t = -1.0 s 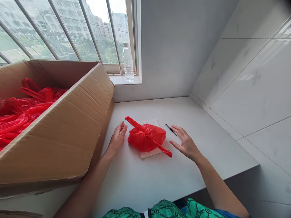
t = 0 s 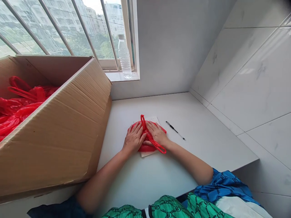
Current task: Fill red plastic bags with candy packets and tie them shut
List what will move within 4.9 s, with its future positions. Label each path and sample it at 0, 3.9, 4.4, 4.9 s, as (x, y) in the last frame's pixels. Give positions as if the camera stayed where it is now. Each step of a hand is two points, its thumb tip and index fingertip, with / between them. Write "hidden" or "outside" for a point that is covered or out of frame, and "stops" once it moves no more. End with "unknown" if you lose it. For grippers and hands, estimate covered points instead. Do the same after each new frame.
left hand: (145, 134)/(145, 126) (18, 213)/outside outside outside
right hand: (143, 141)/(145, 124) (186, 144)/(181, 139) unknown

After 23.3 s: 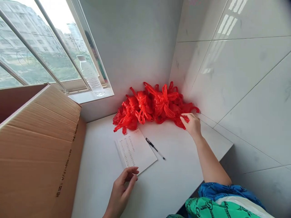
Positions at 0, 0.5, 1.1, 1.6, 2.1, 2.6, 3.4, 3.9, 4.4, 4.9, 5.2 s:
red plastic bag with loose handles: (182, 121) (174, 131) (131, 159) (127, 155) (132, 159) (129, 155) (132, 161) (135, 166) (135, 162) (135, 162) (137, 162)
red and white candy packets: hidden hidden hidden hidden hidden hidden hidden (129, 160) (129, 168) (130, 164) (131, 167)
left hand: (136, 176)/(137, 172) (118, 169)/(121, 164) (130, 156)/(132, 149) (112, 151)/(115, 146) (116, 155)/(120, 150) (97, 165)/(101, 166) (127, 164)/(126, 166) (130, 166)/(129, 163) (121, 178)/(121, 153) (118, 175)/(122, 153) (120, 175)/(123, 152)
right hand: (181, 117)/(181, 115) (176, 122)/(172, 119) (138, 147)/(133, 147) (146, 145)/(145, 144) (142, 142)/(143, 144) (151, 134)/(150, 131) (137, 157)/(141, 153) (145, 174)/(136, 144) (134, 160)/(127, 158) (138, 152)/(136, 155) (134, 174)/(129, 166)

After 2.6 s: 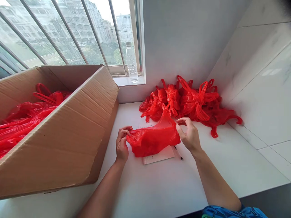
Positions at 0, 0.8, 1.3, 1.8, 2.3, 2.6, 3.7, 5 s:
red plastic bag with loose handles: (154, 138) (154, 144) (155, 150) (155, 146) (157, 146) (158, 147) (158, 152) (158, 148)
red and white candy packets: hidden hidden (151, 143) (149, 149) (151, 146) (150, 149) (149, 149) hidden
left hand: (127, 136)/(129, 138) (149, 145)/(148, 146) (151, 148)/(150, 145) (141, 154)/(145, 134) (140, 151)/(146, 134) (141, 151)/(147, 134) (145, 144)/(141, 151) (145, 146)/(148, 135)
right hand: (179, 126)/(178, 123) (159, 142)/(162, 141) (162, 160)/(160, 131) (156, 144)/(150, 140) (161, 138)/(157, 140) (152, 156)/(149, 148) (151, 145)/(153, 149) unknown

